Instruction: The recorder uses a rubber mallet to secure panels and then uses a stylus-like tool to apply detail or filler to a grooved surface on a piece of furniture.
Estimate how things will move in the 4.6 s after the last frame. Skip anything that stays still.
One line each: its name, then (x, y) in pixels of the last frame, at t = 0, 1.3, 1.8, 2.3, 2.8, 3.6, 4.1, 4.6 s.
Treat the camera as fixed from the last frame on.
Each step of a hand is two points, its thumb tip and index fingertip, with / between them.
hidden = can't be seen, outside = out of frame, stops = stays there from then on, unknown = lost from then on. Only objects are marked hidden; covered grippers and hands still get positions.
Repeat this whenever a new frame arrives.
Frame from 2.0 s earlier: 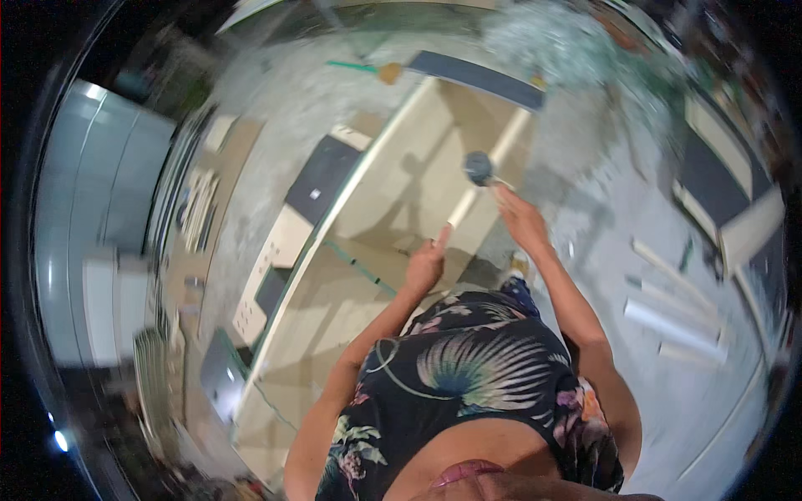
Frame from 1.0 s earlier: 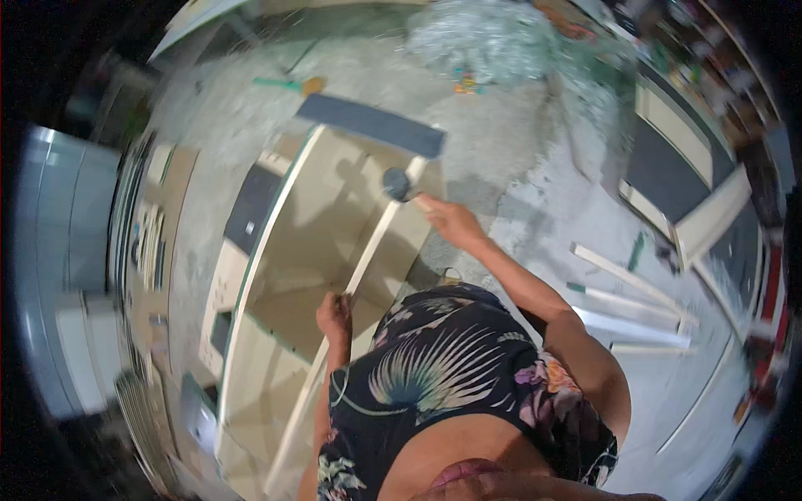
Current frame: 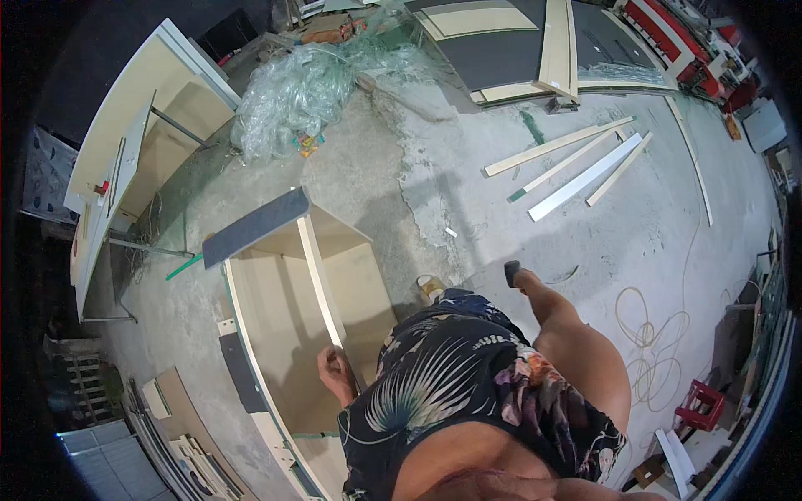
black rubber mallet with wooden handle: (515, 274) (284, 387) (224, 431) (232, 363) (257, 239) (257, 217) (258, 219) (263, 229)
left hand: (337, 353)/(331, 348) (303, 359)/(306, 338) (243, 404)/(236, 393) (257, 354)/(248, 350) (272, 253)/(261, 244) (273, 232)/(255, 229) (268, 242)/(243, 240) (274, 257)/(248, 261)
right hand: (513, 284)/(515, 286) (350, 373)/(344, 359) (382, 336)/(376, 327) (401, 303)/(399, 297) (473, 231)/(479, 234) (485, 207)/(493, 214) (479, 194)/(482, 198) (424, 121)/(428, 126)

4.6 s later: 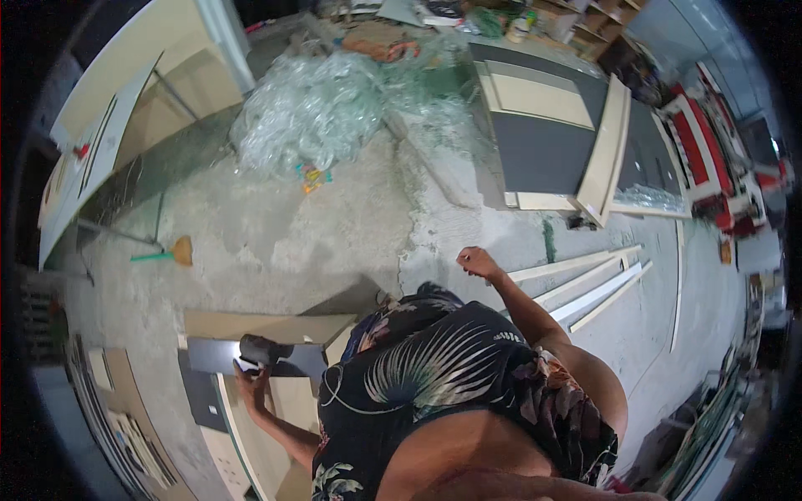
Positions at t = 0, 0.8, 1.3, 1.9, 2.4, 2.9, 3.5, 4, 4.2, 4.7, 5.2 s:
thin metal stylus-like tool: hidden (111, 144) (111, 144) (111, 144) (112, 138) (263, 84) (361, 104) (403, 62) (405, 47) (453, 51) (519, 112)
left hand: (267, 369)/(236, 359) (250, 390)/(235, 392) (165, 239)/(153, 241) (109, 162)/(103, 152) (119, 137)/(118, 141) (269, 87)/(271, 88) (366, 108)/(369, 108) (402, 66)/(401, 67) (404, 58)/(401, 60) (431, 41)/(431, 46) (399, 40)/(397, 42)
right hand: (457, 260)/(459, 263) (394, 183)/(402, 184) (314, 148)/(320, 149) (282, 151)/(287, 156) (296, 182)/(301, 186) (282, 125)/(292, 124) (371, 106)/(362, 112) (412, 71)/(414, 75) (403, 54)/(411, 52) (449, 57)/(452, 59) (518, 110)/(518, 111)

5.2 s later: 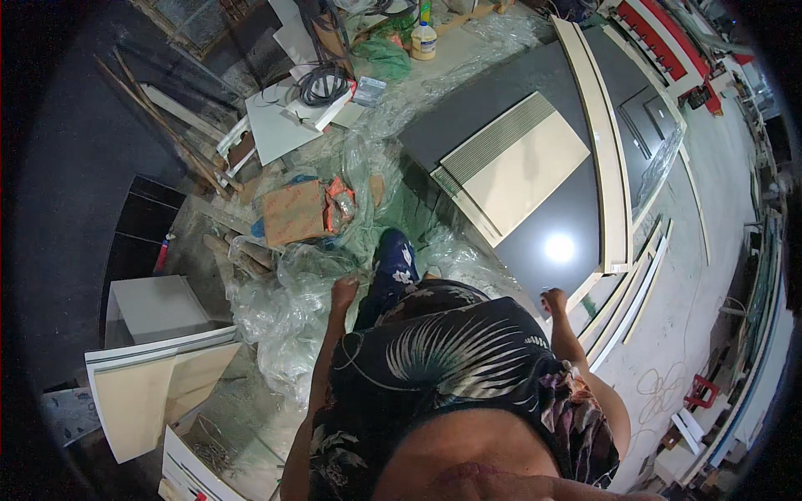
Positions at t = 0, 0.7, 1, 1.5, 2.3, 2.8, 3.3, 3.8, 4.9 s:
thin metal stylus-like tool: (544, 302) (469, 174) (447, 122) (448, 148) (468, 115) (484, 62) (475, 60) (474, 40) (435, 29)
left hand: (358, 280)/(355, 278) (323, 163)/(325, 168) (307, 109)/(309, 111) (299, 130)/(303, 134) (371, 61)/(373, 63) (419, 29)/(420, 30) (458, 37)/(465, 41) (477, 28)/(477, 31) (467, 22)/(465, 23)
right hand: (540, 292)/(542, 298) (476, 181)/(479, 191) (451, 122)/(458, 134) (451, 154)/(451, 163) (465, 120)/(464, 128) (481, 70)/(477, 77) (468, 69)/(461, 77) (465, 46)/(454, 62) (419, 43)/(419, 48)

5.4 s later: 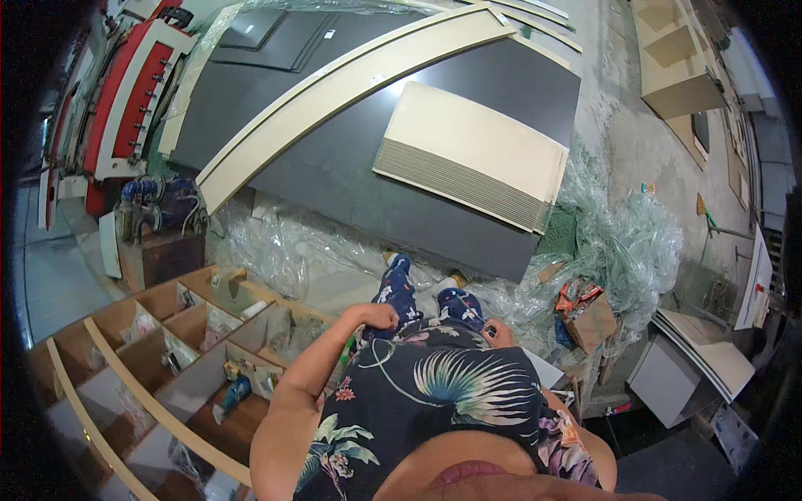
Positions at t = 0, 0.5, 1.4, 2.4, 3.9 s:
thin metal stylus-like tool: (490, 331) (485, 283) (475, 215) (503, 190) (458, 181)
left hand: (385, 327)/(388, 329) (364, 340)/(367, 345) (427, 249)/(423, 239) (418, 189)/(415, 179) (408, 235)/(406, 244)
right hand: (480, 332)/(484, 327) (491, 414)/(491, 414) (472, 227)/(474, 230) (503, 204)/(505, 203) (476, 182)/(476, 181)

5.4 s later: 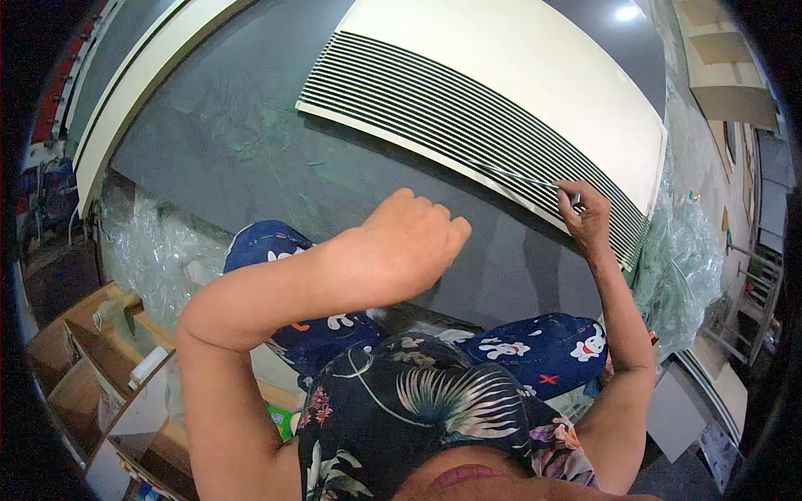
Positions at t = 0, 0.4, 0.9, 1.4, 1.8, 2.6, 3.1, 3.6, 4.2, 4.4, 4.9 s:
thin metal stylus-like tool: (531, 183) (521, 190) (522, 187) (508, 180) (490, 168) (490, 167) (489, 172) (490, 173) (469, 153) (474, 159) (445, 146)
left hand: (437, 261)/(440, 239) (427, 250)/(430, 237) (411, 225)/(421, 194) (408, 218)/(421, 170) (410, 222)/(423, 175) (411, 219)/(424, 172) (411, 221)/(423, 180) (410, 227)/(422, 181) (412, 228)/(420, 182) (415, 220)/(419, 184) (414, 202)/(413, 165)
right hand: (562, 194)/(559, 183) (557, 204)/(556, 197) (555, 201)/(553, 196) (542, 193)/(541, 189) (526, 182)/(525, 178) (525, 183)/(525, 179) (523, 182)/(521, 177) (527, 186)/(526, 181) (510, 171)/(509, 168) (514, 176)/(512, 171) (481, 162)/(483, 157)

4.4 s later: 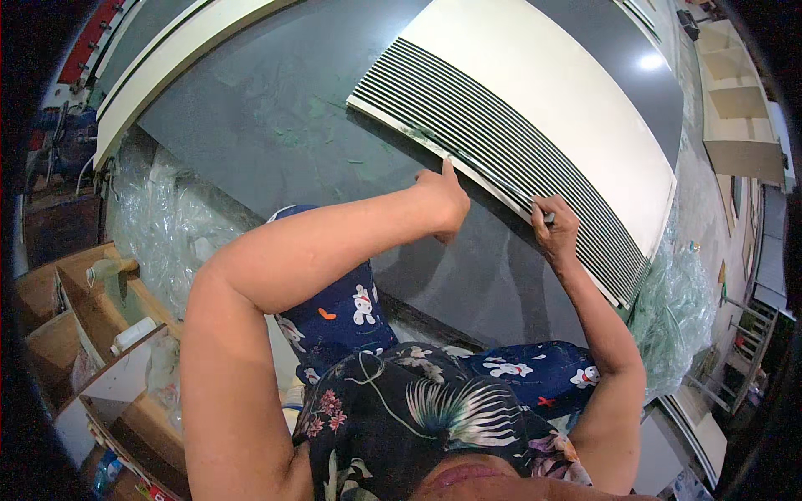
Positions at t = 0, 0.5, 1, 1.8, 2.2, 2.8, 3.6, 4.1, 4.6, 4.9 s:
thin metal stylus-like tool: (503, 185) (479, 168) (475, 164) (480, 170) (449, 144) (441, 138) (449, 136) (445, 138) (453, 142) (412, 117)
left hand: (442, 233)/(449, 200) (445, 215)/(447, 181) (356, 88)/(350, 71) (351, 114)/(348, 91) stops
right hand: (537, 207)/(536, 202) (510, 189)/(512, 184) (507, 184)/(506, 178) (513, 192)/(514, 185) (480, 167)/(481, 159) (473, 158)/(473, 151) (475, 156)/(478, 151) (477, 158)/(478, 150) (477, 159)/(477, 151) (439, 132)/(441, 126)

